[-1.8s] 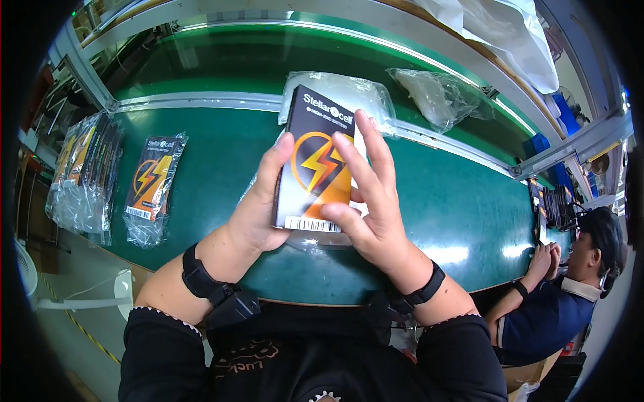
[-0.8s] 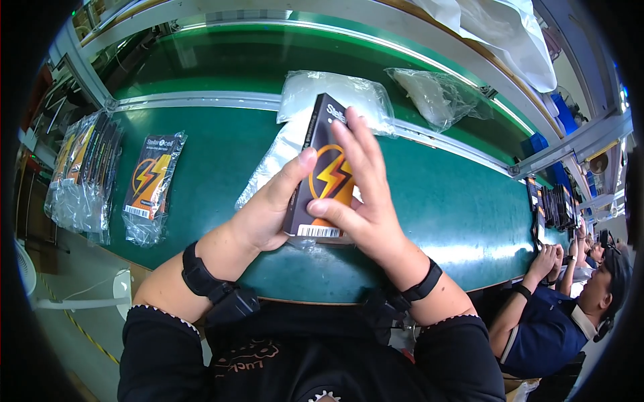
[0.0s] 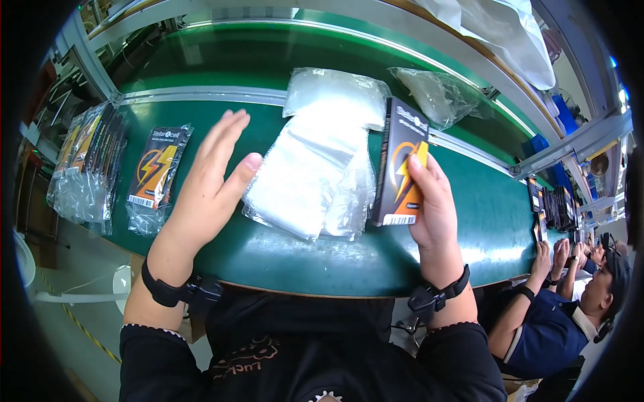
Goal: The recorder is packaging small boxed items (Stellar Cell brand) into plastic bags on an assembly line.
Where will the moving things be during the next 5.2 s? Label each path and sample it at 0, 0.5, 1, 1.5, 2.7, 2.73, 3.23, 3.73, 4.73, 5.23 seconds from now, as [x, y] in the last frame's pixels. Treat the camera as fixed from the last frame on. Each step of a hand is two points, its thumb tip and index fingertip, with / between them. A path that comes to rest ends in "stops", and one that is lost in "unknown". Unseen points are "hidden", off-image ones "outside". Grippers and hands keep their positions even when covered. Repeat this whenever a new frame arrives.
black and orange Stellar Cell box: [401, 166] [379, 172] [417, 176] [416, 179] [415, 168] [414, 167] [366, 253] [355, 246] [439, 183] [224, 137]
loose stack of clear plastic bags: [311, 179] [333, 176] [339, 182] [339, 174] stops
single clear plastic bag: hidden hidden hidden hidden hidden hidden [340, 171] [339, 172] [430, 202] [216, 164]
left hand: [257, 162]/[245, 118] [330, 207]/[312, 164] [334, 251]/[348, 196] [334, 240]/[346, 196] [315, 211]/[325, 204] [315, 209]/[325, 201] [317, 195]/[326, 187] [291, 176]/[296, 169] [367, 237]/[385, 236] [212, 169]/[227, 146]
right hand: [415, 159]/[404, 147] [385, 161]/[377, 155] [417, 173]/[432, 167] [368, 124]/[354, 94] [403, 178]/[433, 155] [405, 176]/[432, 156] [387, 234]/[366, 214] [366, 227]/[345, 198] [434, 226]/[460, 190] [321, 294]/[310, 248]

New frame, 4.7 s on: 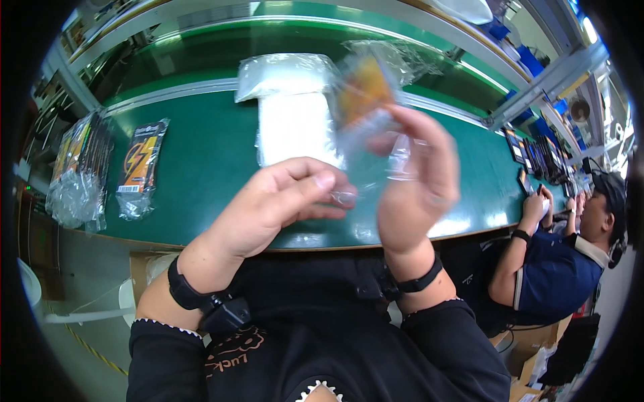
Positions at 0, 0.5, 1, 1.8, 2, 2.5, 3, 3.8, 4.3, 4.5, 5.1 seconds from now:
black and orange Stellar Cell box: [363, 95] [192, 104] [142, 148] stops
single clear plastic bag: [366, 121] [187, 127] [141, 158] stops
left hand: [318, 167]/[343, 172] [185, 135]/[198, 118] [156, 154]/[135, 131] [421, 210]/[415, 218] [417, 193]/[418, 215] [351, 143]/[349, 145] [331, 144]/[336, 147] [332, 149]/[334, 153] [329, 171]/[335, 161] [331, 174]/[337, 164] [326, 173]/[327, 168]
right hand: [384, 150]/[394, 105] [283, 228]/[266, 181] [359, 110]/[349, 119] [408, 101]/[400, 106] [412, 99]/[403, 104] [360, 110]/[359, 114] [343, 142]/[344, 144] [342, 149]/[342, 154] [348, 166]/[350, 171] [351, 168]/[352, 173] [345, 169]/[349, 177]

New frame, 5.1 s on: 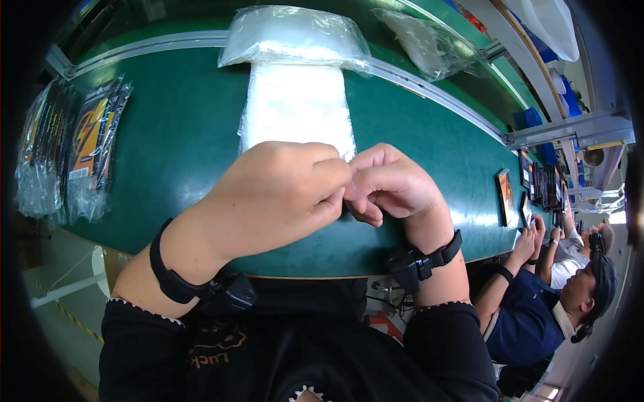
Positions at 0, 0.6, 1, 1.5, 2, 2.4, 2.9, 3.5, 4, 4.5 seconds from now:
left hand: [329, 190]/[333, 186] [329, 196]/[333, 190] [329, 198]/[325, 194] [333, 201]/[339, 196] [347, 202]/[347, 200] [345, 202]/[351, 196] [344, 215]/[351, 207] [345, 213]/[356, 206] [346, 208]/[358, 197] [353, 191]/[361, 178]
right hand: [355, 188]/[358, 198] [359, 184]/[365, 198] [355, 185]/[363, 199] [361, 188]/[370, 201] [371, 193]/[374, 206] [374, 192]/[379, 207] [372, 202]/[367, 215] [367, 201]/[373, 227] [363, 196]/[363, 211] [364, 177]/[361, 191]

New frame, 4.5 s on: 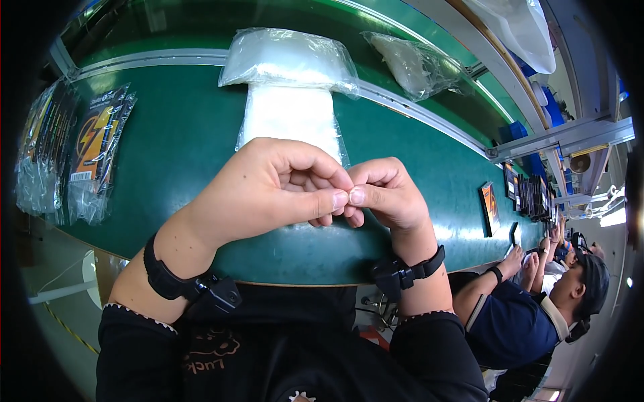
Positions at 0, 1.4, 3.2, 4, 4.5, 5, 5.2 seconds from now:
left hand: [340, 202]/[348, 190] [323, 222]/[330, 214] [321, 236]/[330, 230] [320, 229]/[329, 224] [319, 224]/[329, 220] [314, 220]/[316, 215] [314, 222]/[318, 214]
right hand: [350, 191]/[348, 204] [337, 212]/[343, 229] [345, 229]/[342, 243] [344, 225]/[348, 241] [339, 218]/[350, 238] stops

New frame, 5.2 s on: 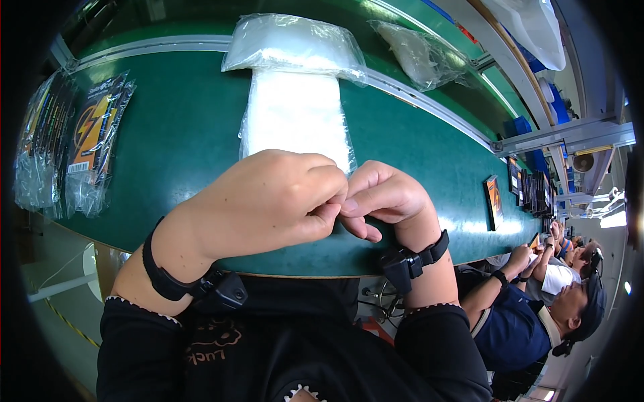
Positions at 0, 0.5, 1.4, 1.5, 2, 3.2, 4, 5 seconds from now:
left hand: [321, 211]/[325, 203] [319, 212]/[325, 204] [334, 225]/[343, 220] [336, 229]/[344, 222] [336, 224]/[346, 218] [328, 217]/[339, 217] [332, 213]/[344, 211] [336, 200]/[346, 197]
right hand: [346, 204]/[357, 227] [346, 205]/[359, 228] [355, 221]/[362, 238] [355, 223]/[362, 239] [358, 217]/[362, 238] [348, 217]/[360, 238] [355, 208]/[356, 234] [357, 190]/[369, 228]

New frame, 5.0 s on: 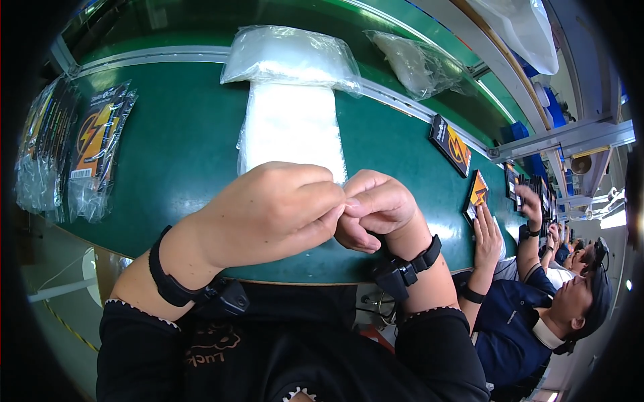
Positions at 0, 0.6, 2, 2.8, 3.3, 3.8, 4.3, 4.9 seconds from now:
left hand: [329, 210]/[339, 207] [333, 208]/[342, 205] [323, 217]/[330, 215] [323, 199]/[331, 197] [326, 211]/[340, 206] [318, 227]/[335, 222] [322, 229]/[330, 230] [328, 228]/[338, 223]
right hand: [350, 200]/[363, 237] [352, 198]/[362, 237] [342, 211]/[346, 239] [340, 192]/[350, 232] [344, 204]/[355, 238] [337, 218]/[354, 246] [342, 223]/[354, 246] [342, 218]/[359, 242]

